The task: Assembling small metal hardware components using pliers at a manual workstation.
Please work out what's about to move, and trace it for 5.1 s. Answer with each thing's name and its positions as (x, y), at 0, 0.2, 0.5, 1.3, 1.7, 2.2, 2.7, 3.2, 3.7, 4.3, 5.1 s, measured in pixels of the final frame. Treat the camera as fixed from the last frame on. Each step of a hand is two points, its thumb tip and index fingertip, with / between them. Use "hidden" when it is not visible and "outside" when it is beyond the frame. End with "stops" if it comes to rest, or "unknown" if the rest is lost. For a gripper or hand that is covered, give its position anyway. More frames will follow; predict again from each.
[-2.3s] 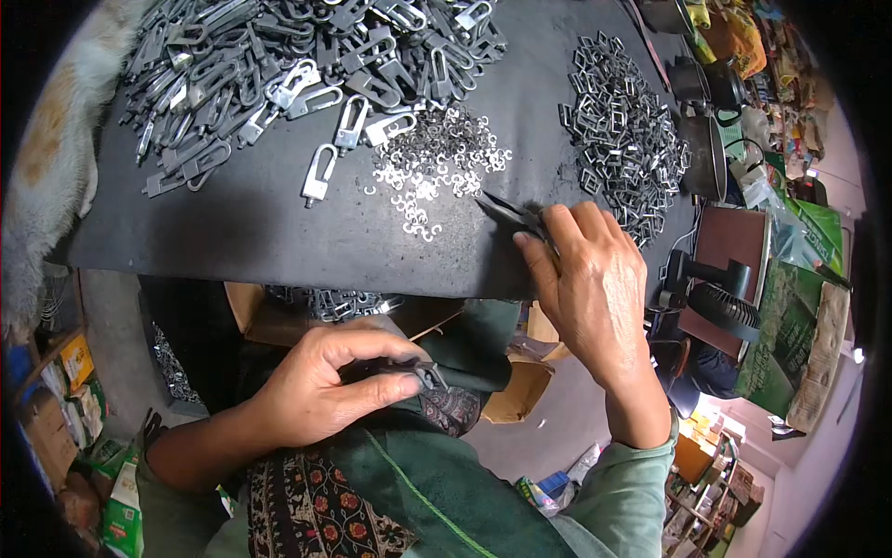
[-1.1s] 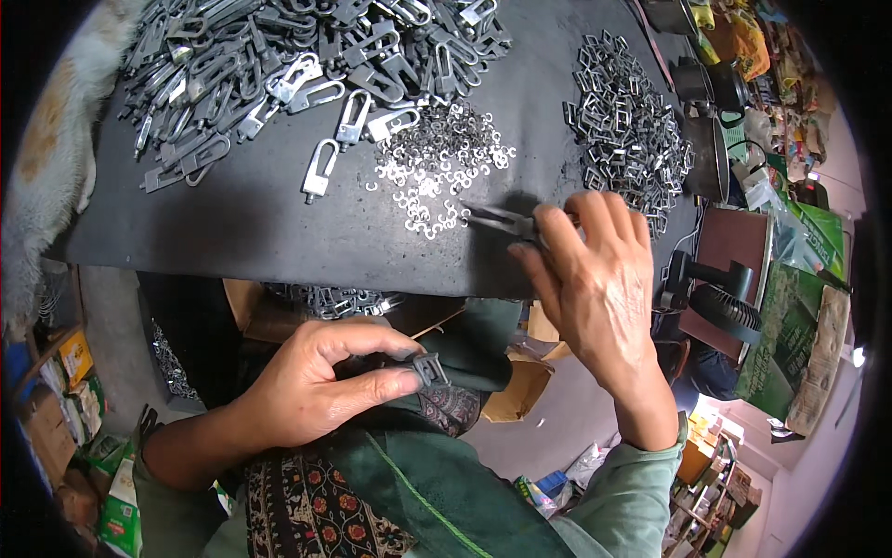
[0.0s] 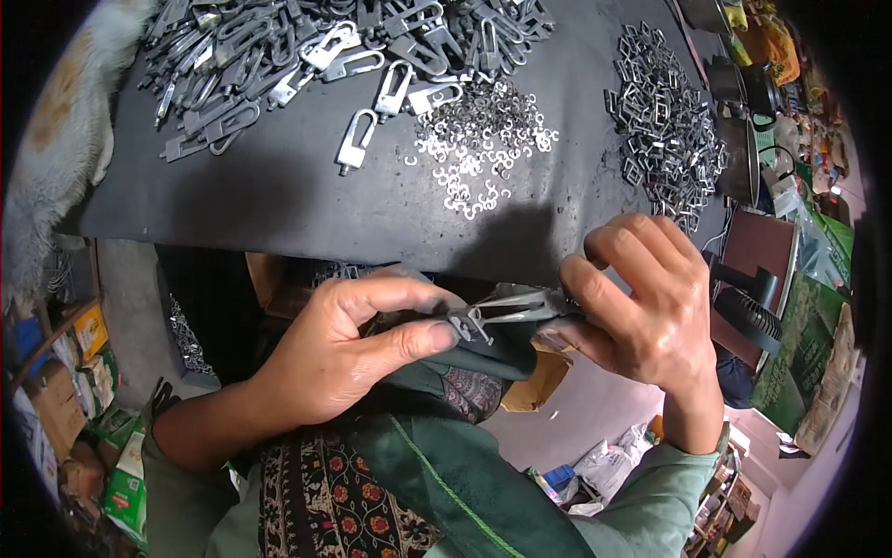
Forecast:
yellow-handled needle-nose pliers: (544, 303) (542, 307) (537, 318) (630, 182) (624, 204) (523, 335) (519, 370) (551, 244) (543, 234) (531, 332) (491, 343)
metal snap hook body: hidden hidden hidden (379, 298) (469, 312) (467, 349) (460, 372) (418, 334) (418, 340) (422, 341) hidden
rectangular metal swivel ring: hidden hidden hidden hidden hidden (500, 345) (487, 370) (453, 325) (455, 349) (457, 348) (434, 343)
left hand: (448, 339)/(459, 316) (448, 332)/(463, 319) (451, 336)/(461, 312) (373, 309)/(393, 283) (467, 319)/(480, 316) (468, 346)/(480, 346) (470, 378)/(475, 397) (422, 344)/(442, 329) (435, 357)/(444, 336) (436, 354)/(456, 343) (381, 284)/(377, 237)
right hand: (561, 318)/(584, 262) (554, 338)/(578, 272) (550, 348)/(572, 290) (629, 186)/(652, 197) (625, 213)/(641, 215) (504, 341)/(518, 324) (502, 379)/(513, 358) (550, 274)/(580, 254) (550, 263)/(572, 231) (540, 351)/(560, 301) (492, 363)/(515, 324)

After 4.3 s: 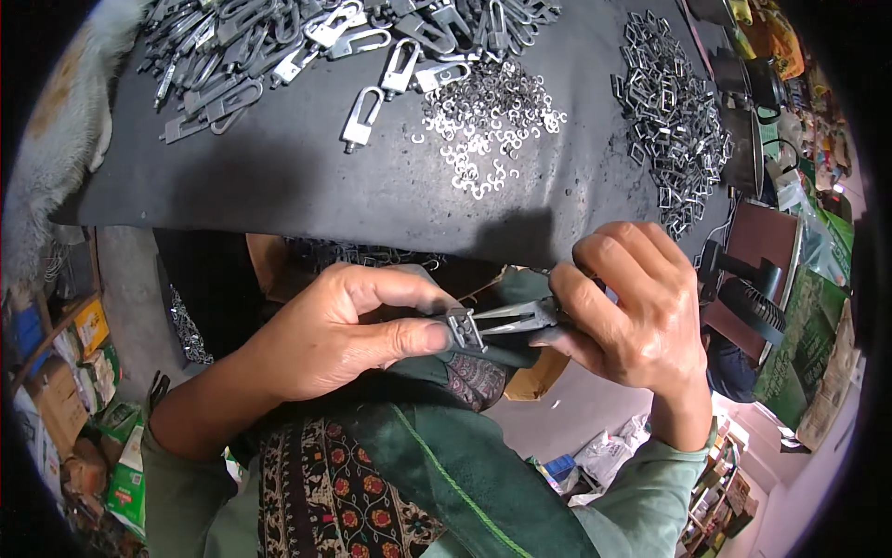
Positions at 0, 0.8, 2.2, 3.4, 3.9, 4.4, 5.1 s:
yellow-handled needle-nose pliers: (541, 314) (499, 326) (624, 225) (567, 187) (554, 163) (553, 182) (526, 285)
rectangular metal swivel ring: (466, 331) (441, 327) hidden hidden hidden hidden hidden
metal snap hook body: hidden hidden (336, 251) (409, 334) (415, 343) (399, 318) (415, 294)
rectangular metal swivel ring: hidden hidden hidden (448, 347) (454, 354) (444, 329) (459, 302)
left hand: (444, 336)/(464, 325) (388, 264)/(383, 215) (320, 227)/(343, 210) (417, 353)/(436, 338) (436, 367)/(441, 342) (428, 345)/(432, 312) (437, 319)/(455, 297)
right hand: (550, 334)/(570, 282) (499, 347)/(523, 307) (613, 240)/(627, 230) (570, 223)/(601, 190) (575, 189)/(576, 143) (572, 216)/(587, 163) (520, 318)/(548, 241)

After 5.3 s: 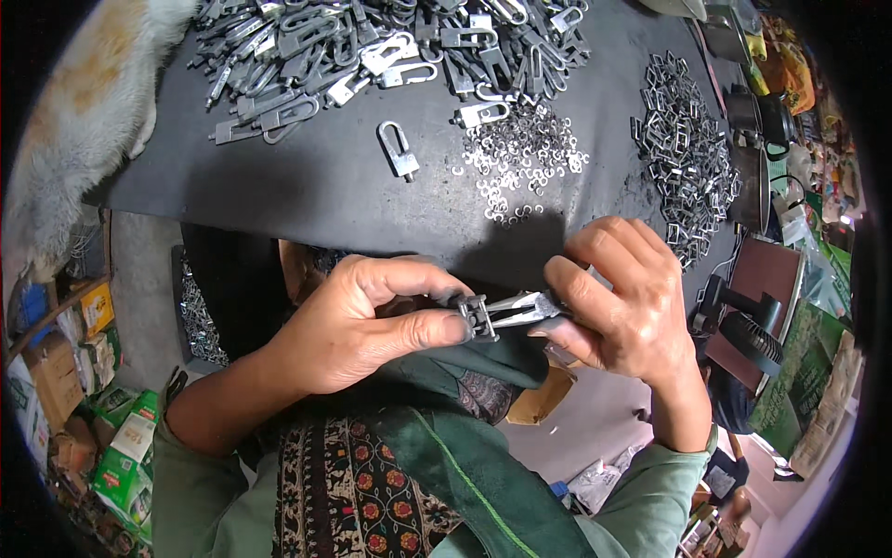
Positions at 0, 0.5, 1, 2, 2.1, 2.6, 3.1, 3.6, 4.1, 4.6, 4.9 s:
yellow-handled needle-nose pliers: (541, 307) (544, 320) (678, 239) (558, 333) (538, 346) (567, 273) (576, 205) (577, 206) (566, 279) (553, 296) (508, 350)
metal snap hook body: hidden (391, 313) (404, 317) (496, 337) (482, 347) (453, 363) (438, 341) (433, 328) (459, 282) (454, 285) hidden
rectangular metal swivel ring: hidden hidden hidden (531, 337) (524, 332) (489, 366) (476, 347) (468, 341) (495, 292) (493, 294) (454, 347)
left hand: (465, 326)/(472, 313) (392, 330)/(414, 299) (402, 315)/(417, 311) (498, 341)/(501, 331) (491, 347)/(501, 348) (450, 370)/(465, 359) (451, 354)/(464, 340) (451, 335)/(463, 316) (475, 296)/(484, 277) (475, 302)/(476, 291) (392, 268)/(386, 205)
right hand: (535, 331)/(563, 271) (554, 335)/(576, 303) (676, 240)/(688, 255) (532, 339)/(543, 330) (527, 348)/(539, 336) (562, 301)/(597, 267) (591, 226)/(598, 188) (592, 233)/(594, 187) (572, 302)/(597, 250) (557, 325)/(585, 277) (510, 369)/(530, 332)

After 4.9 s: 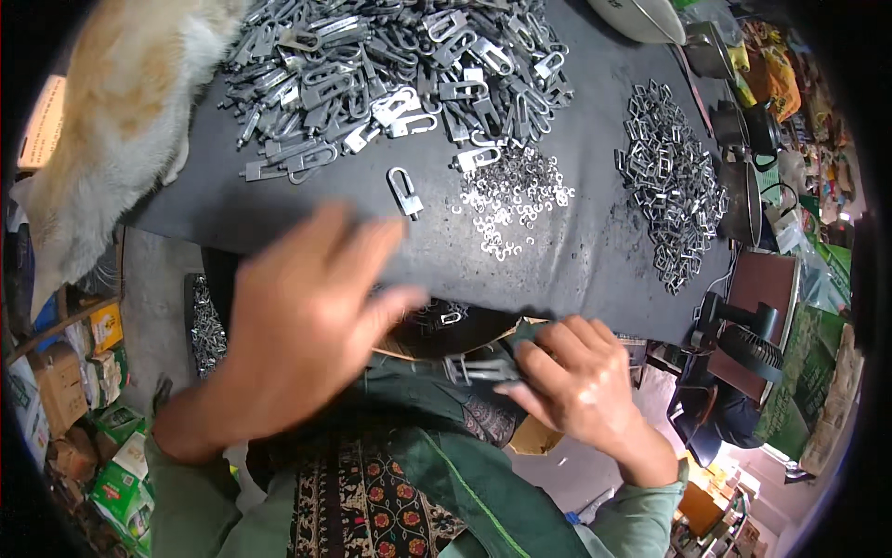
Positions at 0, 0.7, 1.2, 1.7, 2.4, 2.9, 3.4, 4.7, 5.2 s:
yellow-handled needle-nose pliers: (507, 371) (661, 283) (651, 256) (535, 364) (561, 272) (560, 269) (542, 338) (672, 262) (654, 264)
metal snap hook body: hidden (359, 25) (452, 348) (481, 361) (457, 358) (455, 357) (455, 338) hidden hidden
rectangular metal swivel ring: hidden hidden hidden (515, 356) (487, 365) (488, 363) (489, 347) hidden hidden
metal snap hook body: hidden hidden hidden hidden hidden hidden hidden (404, 331) (426, 353)
left hand: (401, 295)/(395, 240) (365, 32)/(357, 5) (457, 349)/(463, 338) (490, 371)/(492, 365) (468, 372)/(483, 354) (473, 370)/(476, 350) (480, 355)/(483, 344) (401, 320)/(412, 329) (423, 363)/(436, 358)
right hand: (510, 388)/(527, 353) (652, 288)/(667, 284) (647, 264)/(659, 263) (528, 356)/(538, 344) (560, 293)/(584, 265) (576, 291)/(591, 262) (541, 357)/(556, 314) (665, 260)/(673, 272) (642, 264)/(659, 274)

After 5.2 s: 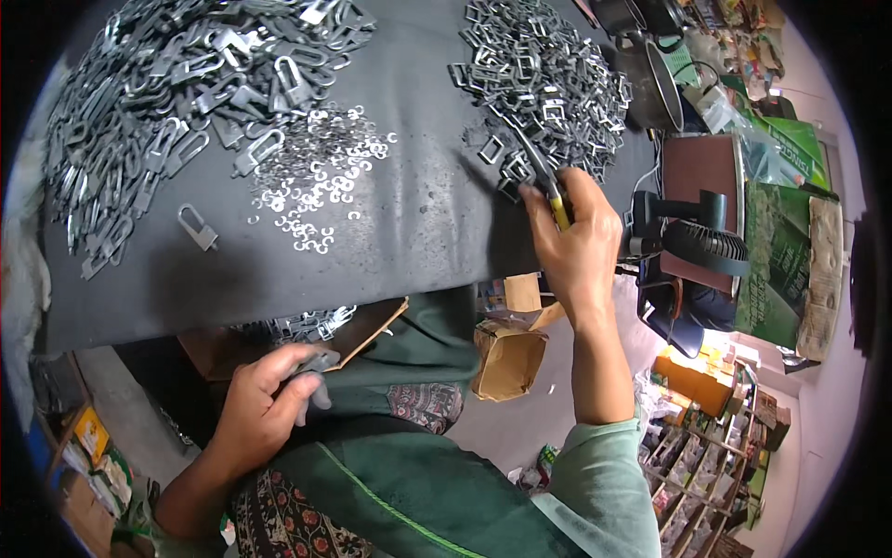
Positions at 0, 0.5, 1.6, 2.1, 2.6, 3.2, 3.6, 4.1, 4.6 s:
yellow-handled needle-nose pliers: (548, 184) (449, 307) (391, 185) (390, 174) (387, 309) (383, 336) (381, 356) (549, 186) (524, 172)
metal snap hook body: (312, 367) (361, 345) (310, 393) (321, 400) (294, 343) (299, 366) hidden hidden hidden
rectangular metal swivel ring: hidden (407, 321) (343, 395) (355, 401) (328, 339) (332, 367) (329, 366) hidden hidden
left hand: (311, 379)/(326, 368) (358, 350)/(371, 341) (328, 403)/(343, 372) (337, 414)/(341, 388) (311, 365)/(321, 338) (322, 386)/(328, 363) (205, 118)/(234, 40) (200, 85)/(224, 41) (98, 262)/(135, 214)
right hand: (531, 188)/(558, 194) (416, 331)/(436, 320) (422, 199)/(408, 159) (430, 193)/(394, 146) (397, 323)/(395, 264) (395, 347)/(382, 283) (397, 368)/(393, 334) (535, 196)/(561, 197) (515, 181)/(542, 181)

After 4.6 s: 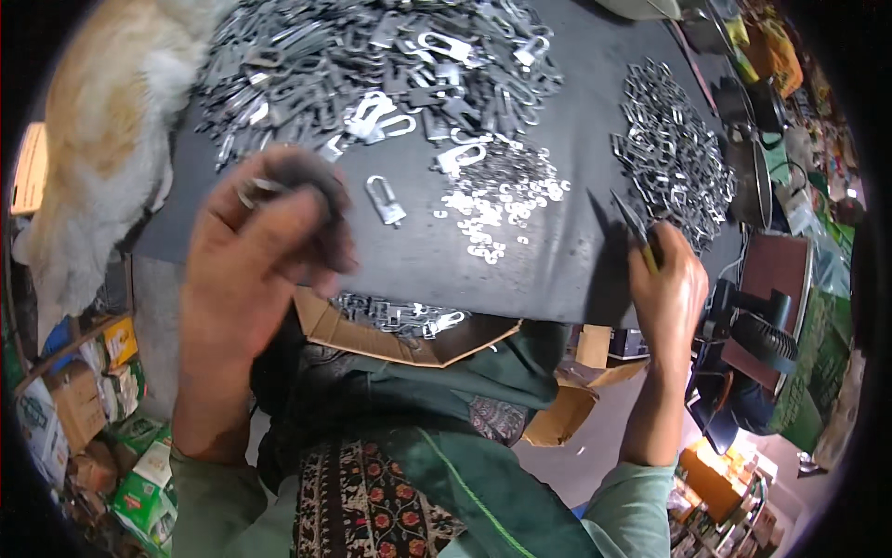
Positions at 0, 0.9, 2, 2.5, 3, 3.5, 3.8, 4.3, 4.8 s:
yellow-handled needle-nose pliers: (643, 239) (550, 328) (520, 339) (549, 231) (531, 328) (530, 340) (517, 382) (648, 247) (600, 299)
metal snap hook body: (295, 195) (453, 319) (462, 370) (431, 348) (428, 332) (434, 343) (423, 377) hidden hidden
rectangular metal swivel ring: hidden (510, 323) (500, 366) (462, 352) (467, 337) (474, 355) (457, 389) hidden hidden
metal snap hook body: hidden hidden hidden hidden hidden hidden hidden (410, 340) (490, 321)
left hand: (289, 188)/(327, 162) (452, 320)/(455, 313) (464, 380)/(473, 366) (444, 366)/(450, 341) (448, 352)/(456, 338) (458, 363)/(473, 346) (436, 394)/(450, 381) (404, 343)/(413, 326) (491, 328)/(500, 309)
right hand: (634, 245)/(655, 250) (502, 331)/(515, 326) (518, 364)/(526, 322) (555, 258)/(573, 232) (526, 351)/(550, 295) (528, 361)/(553, 307) (524, 397)/(542, 355) (649, 260)/(663, 256) (571, 314)/(586, 313)

